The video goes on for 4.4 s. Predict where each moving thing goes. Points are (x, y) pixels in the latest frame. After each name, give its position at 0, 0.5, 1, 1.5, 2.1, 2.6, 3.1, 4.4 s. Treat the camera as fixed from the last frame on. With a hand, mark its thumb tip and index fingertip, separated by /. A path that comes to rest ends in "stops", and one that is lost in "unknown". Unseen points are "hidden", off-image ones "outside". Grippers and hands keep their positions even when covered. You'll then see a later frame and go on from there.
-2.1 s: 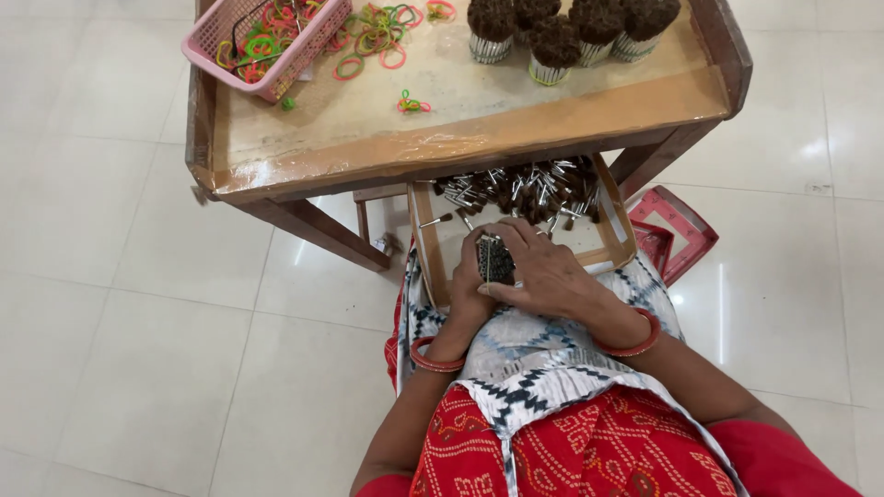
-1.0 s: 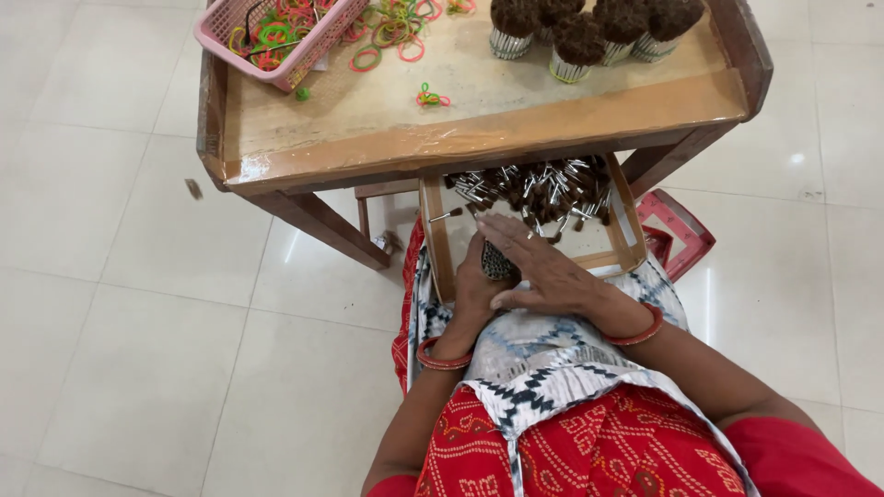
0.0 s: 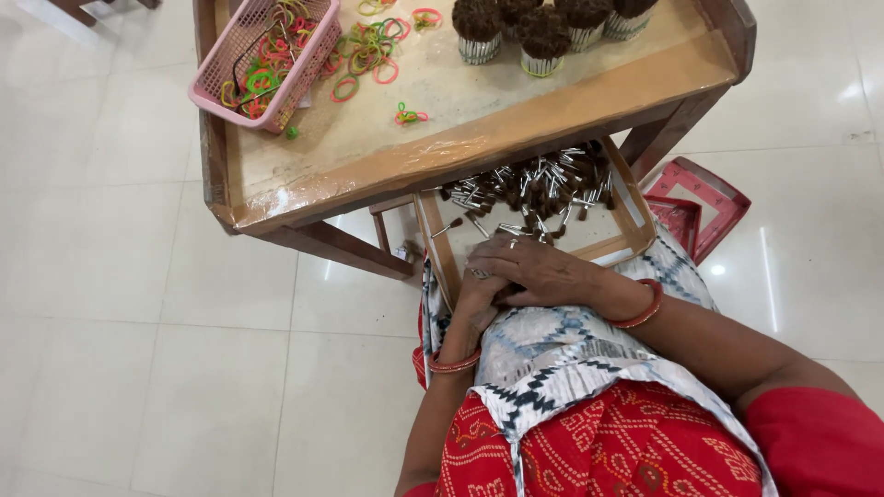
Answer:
round bundle of brown brush heads: (486, 276) (473, 261) (495, 251) (490, 32) (487, 77) (478, 78) (521, 198) (527, 184)
left hand: (510, 274)/(504, 247) (512, 257)/(488, 233) (518, 267)/(476, 220) (484, 252)/(463, 216) (482, 247)/(473, 216) (482, 244)/(484, 216) (488, 238)/(490, 226) (498, 236)/(497, 224)
right hand: (504, 302)/(471, 265) (498, 229)/(489, 241) (497, 231)/(490, 235) (459, 40)/(478, 25) (462, 83)/(463, 75) (453, 83)/(466, 72) (492, 193)/(499, 188) (502, 161)/(520, 168)

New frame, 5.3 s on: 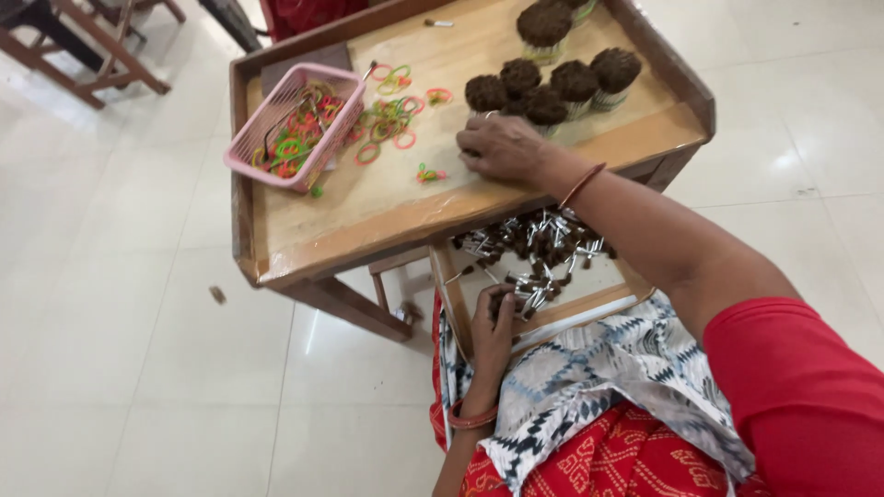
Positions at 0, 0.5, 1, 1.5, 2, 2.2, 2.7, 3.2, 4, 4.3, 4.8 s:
round bundle of brown brush heads: (477, 150) (483, 154) (493, 143) stops
small bunch of metal-stemmed brush heads: hidden hidden hidden hidden hidden (485, 276) (479, 292) (490, 283) (493, 292) (487, 303) (474, 303)
left hand: (511, 296)/(511, 288) (524, 290)/(527, 287) (564, 330)/(561, 329) (562, 337)/(560, 342) (520, 299)/(525, 301) (487, 291)/(495, 287) (469, 273)/(485, 266) (484, 286)/(498, 288) (499, 290)/(507, 291) (483, 286)/(498, 291) (469, 286)/(489, 285)
right hand: (463, 161)/(471, 151) (467, 158)/(475, 148) (526, 246)/(530, 239) (493, 251)/(481, 231) (501, 261)/(498, 248) (501, 278)/(501, 262) (503, 301)/(501, 290) (502, 291)/(507, 278) (505, 281)/(496, 263) (542, 321)/(548, 320) (513, 308)/(500, 300)

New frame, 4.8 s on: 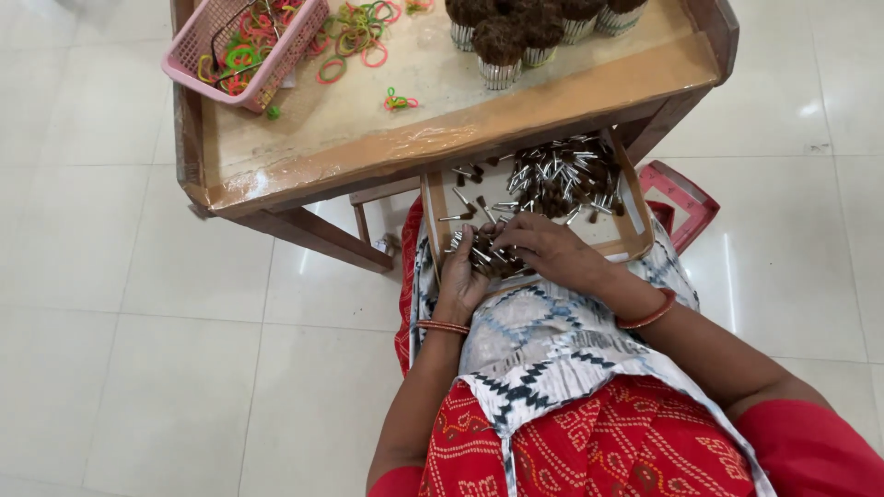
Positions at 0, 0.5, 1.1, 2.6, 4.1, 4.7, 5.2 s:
small bunch of metal-stemmed brush heads: (470, 246) (476, 244) (475, 239) (496, 248) (463, 236) (510, 257) (480, 227)
left hand: (465, 226)/(487, 226) (485, 230)/(493, 228) (486, 228)/(489, 223) (514, 238)/(517, 235) (474, 223)/(479, 222) (518, 235)/(518, 220) (491, 212)/(502, 216)
right hand: (513, 256)/(499, 246) (508, 219)/(504, 218) (516, 243)/(507, 228) (470, 202)/(476, 189) (490, 216)/(494, 208) (518, 258)/(504, 216) (530, 228)/(519, 214)

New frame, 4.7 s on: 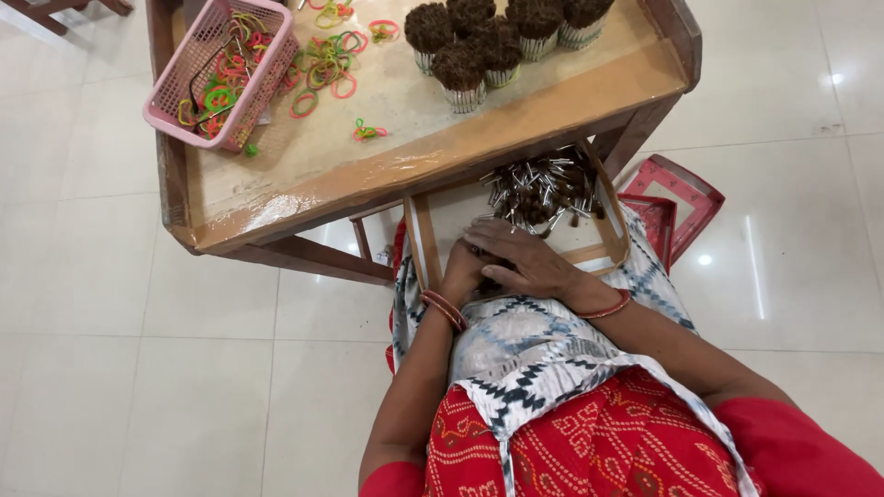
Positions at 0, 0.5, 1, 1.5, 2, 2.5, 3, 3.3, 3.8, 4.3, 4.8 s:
small bunch of metal-stemmed brush heads: (486, 271) (457, 242) (449, 246) (466, 246) (478, 256) (453, 242) (449, 245) (455, 246) (455, 245) (455, 244) (434, 253)
left hand: (498, 247)/(497, 233) (466, 227)/(478, 230) (449, 231)/(461, 229) (482, 241)/(481, 231) (486, 256)/(494, 235) (461, 233)/(470, 230) (456, 232)/(467, 232) (468, 235)/(475, 234) (490, 255)/(494, 239) (475, 237)/(475, 231) (416, 234)/(424, 230)
right hand: (487, 274)/(471, 233) (501, 242)/(488, 230) (489, 261)/(480, 248) (496, 232)/(490, 213) (477, 262)/(466, 242) (489, 245)/(473, 231) (492, 258)/(478, 245) (480, 274)/(466, 255) (480, 288)/(450, 254) (503, 220)/(496, 209) (463, 266)/(456, 254)

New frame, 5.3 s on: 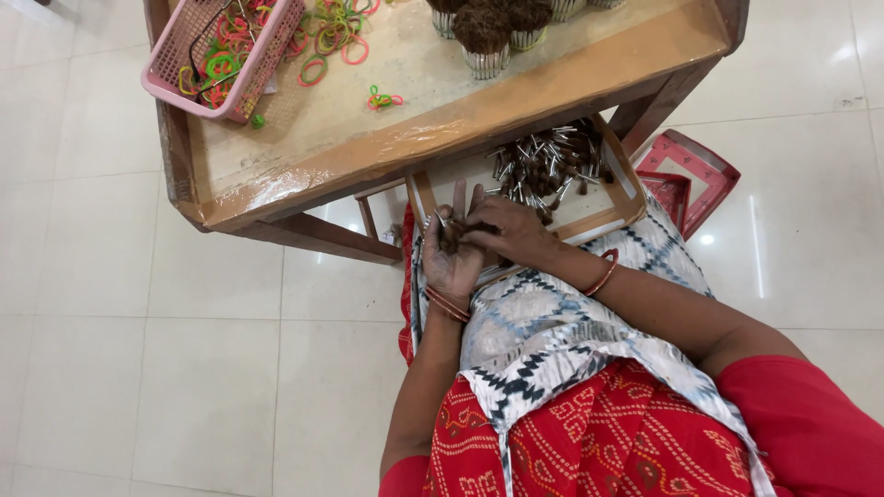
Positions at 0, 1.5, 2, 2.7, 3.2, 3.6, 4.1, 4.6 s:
small bunch of metal-stemmed brush heads: (443, 232) (448, 228) (453, 228) (497, 237) (442, 227) (446, 226) (458, 224) (450, 224)
left hand: (432, 213)/(444, 215) (439, 208)/(452, 210) (445, 206)/(458, 215) (508, 234)/(513, 221) (441, 214)/(449, 208) (443, 213)/(453, 210) (466, 215)/(472, 211) (458, 208)/(469, 208)
right hand: (470, 242)/(470, 225) (501, 221)/(491, 204) (489, 232)/(484, 220) (493, 241)/(483, 200) (539, 185)/(535, 176) (512, 214)/(515, 209) (512, 210)/(513, 196) (512, 216)/(510, 204)

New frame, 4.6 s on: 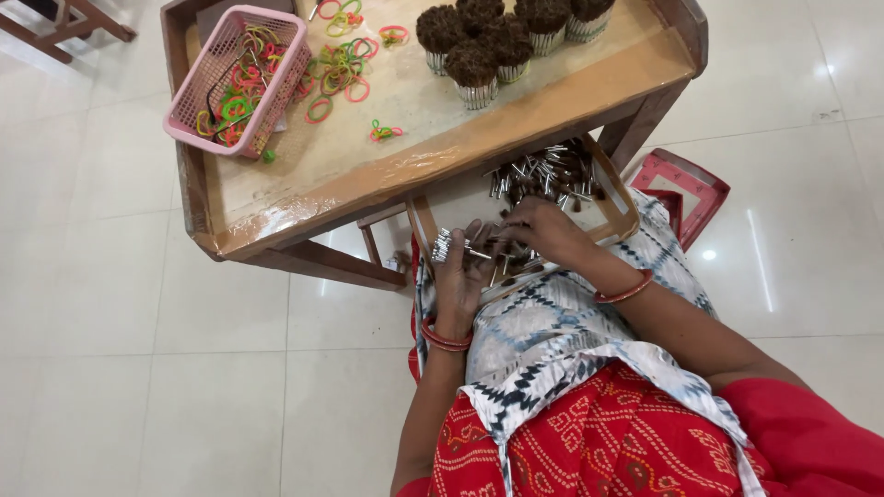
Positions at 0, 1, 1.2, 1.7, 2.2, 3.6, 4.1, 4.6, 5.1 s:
small bunch of metal-stemmed brush heads: (449, 248) (460, 260) (457, 259) (456, 261) (432, 261) (455, 260) (457, 260) (469, 266) (455, 261)
left hand: (455, 234)/(466, 232) (470, 249)/(481, 247) (463, 247)/(473, 245) (470, 254)/(476, 247) (433, 251)/(437, 244) (463, 247)/(476, 242) (467, 250)/(478, 242) (485, 260)/(495, 257) (464, 247)/(472, 247)
right hand: (508, 238)/(505, 227) (500, 258)/(487, 249) (502, 276)/(481, 273) (493, 242)/(488, 234) (511, 246)/(500, 239) (493, 257)/(484, 230) (492, 256)/(489, 245) (483, 283)/(466, 236) (511, 221)/(513, 219)

